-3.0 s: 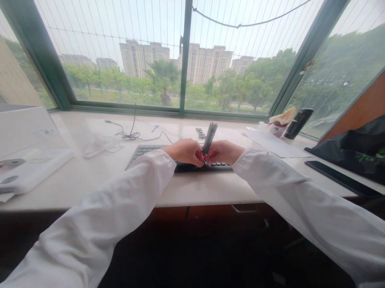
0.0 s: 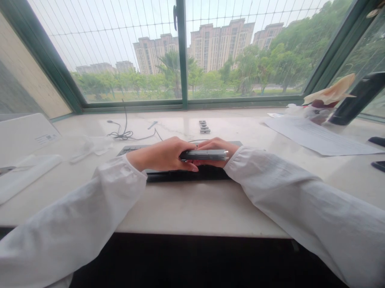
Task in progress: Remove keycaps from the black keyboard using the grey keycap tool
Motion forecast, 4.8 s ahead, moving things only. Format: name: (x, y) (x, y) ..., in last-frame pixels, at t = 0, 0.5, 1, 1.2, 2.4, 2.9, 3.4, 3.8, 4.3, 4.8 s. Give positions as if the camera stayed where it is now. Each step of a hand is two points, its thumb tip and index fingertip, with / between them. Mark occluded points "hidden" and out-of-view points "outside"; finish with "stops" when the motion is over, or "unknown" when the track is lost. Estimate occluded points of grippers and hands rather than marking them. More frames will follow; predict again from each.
grey keycap puller tool: (203, 155) (200, 164) (199, 165) (199, 166) (205, 140) (201, 134) (197, 138) (200, 138) (201, 142) (202, 142)
left hand: (197, 172)/(196, 163) (193, 171)/(184, 169) (193, 172)/(190, 170) (192, 171)/(190, 171) (197, 156)/(194, 155) (202, 161)/(201, 148) (186, 165)/(184, 158) (189, 175)/(191, 165) (191, 174)/(192, 167) (191, 172)/(191, 167)
right hand: (197, 166)/(196, 166) (201, 160)/(196, 164) (201, 164)/(197, 165) (201, 162)/(197, 165) (195, 172)/(195, 163) (187, 169)/(190, 160) (182, 164)/(189, 163) (190, 159)/(188, 161) (192, 157)/(192, 158) (192, 156)/(193, 159)

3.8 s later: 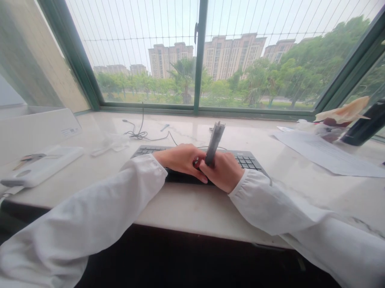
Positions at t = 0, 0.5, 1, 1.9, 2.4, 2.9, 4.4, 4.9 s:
grey keycap puller tool: (214, 145) (215, 148) (216, 149) (227, 134) (241, 126) hidden (213, 137) (238, 127)
black keycap: hidden hidden hidden hidden (210, 167) (208, 151) (206, 145) (197, 138)
left hand: (202, 179)/(203, 169) (203, 178)/(204, 171) (203, 176)/(203, 171) (203, 176)/(205, 172) (207, 170)/(211, 168) (209, 156)/(209, 150) (205, 148)/(203, 145) (194, 141)/(192, 137)
right hand: (203, 163)/(201, 165) (205, 162)/(205, 163) (206, 161)/(206, 164) (215, 152)/(218, 157) (221, 141)/(225, 151) unknown

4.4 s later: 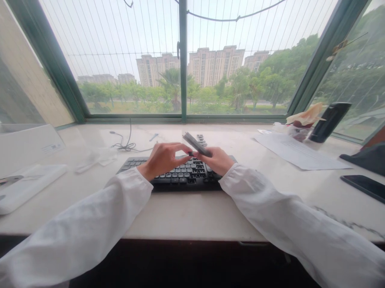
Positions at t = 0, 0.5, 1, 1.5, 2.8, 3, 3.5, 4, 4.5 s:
grey keycap puller tool: (197, 146) (220, 134) (219, 138) (218, 139) (217, 129) (222, 123) (215, 137) (210, 140) (212, 141)
black keycap: (191, 154) (183, 147) (199, 144) (196, 145) (196, 148) stops
left hand: (191, 156)/(189, 153) (181, 150)/(179, 146) (197, 148)/(195, 145) (194, 148)/(193, 144) (186, 147)/(184, 149) (193, 158)/(192, 160) (192, 161)/(188, 162) (195, 169)/(192, 163) (196, 168)/(192, 164)
right hand: (194, 153)/(198, 160) (225, 138)/(227, 140) (225, 142)/(227, 144) (224, 142)/(226, 144) (216, 135)/(219, 139) (213, 132)/(216, 139) (197, 148)/(207, 159) (195, 153)/(204, 164) (194, 154)/(201, 163)

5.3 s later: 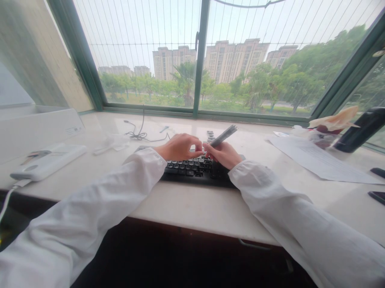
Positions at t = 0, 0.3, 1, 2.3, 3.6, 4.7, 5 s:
right hand: (203, 144)/(206, 156) (205, 147)/(206, 155) (206, 145)/(207, 152) (201, 148)/(204, 150) (205, 141)/(203, 142) (205, 142)/(207, 151) (209, 143)/(210, 154)

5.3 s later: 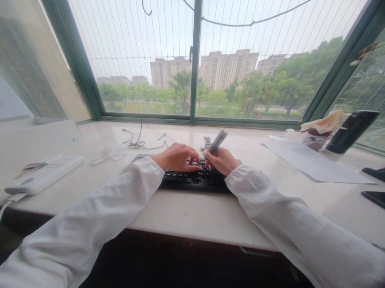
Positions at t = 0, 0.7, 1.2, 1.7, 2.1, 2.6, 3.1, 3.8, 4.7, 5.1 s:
grey keycap puller tool: (217, 144) (215, 143) (212, 141) (209, 142) (207, 142) (209, 141) (210, 143) (208, 141) (211, 144) (211, 144)
right hand: (204, 154)/(207, 163) (200, 154)/(205, 162) (199, 153)/(203, 160) (198, 155)/(201, 157) (197, 156)/(201, 158) (200, 155)/(202, 160) (201, 154)/(203, 159) (198, 154)/(201, 158) (198, 162)/(199, 158) (198, 162)/(199, 158)

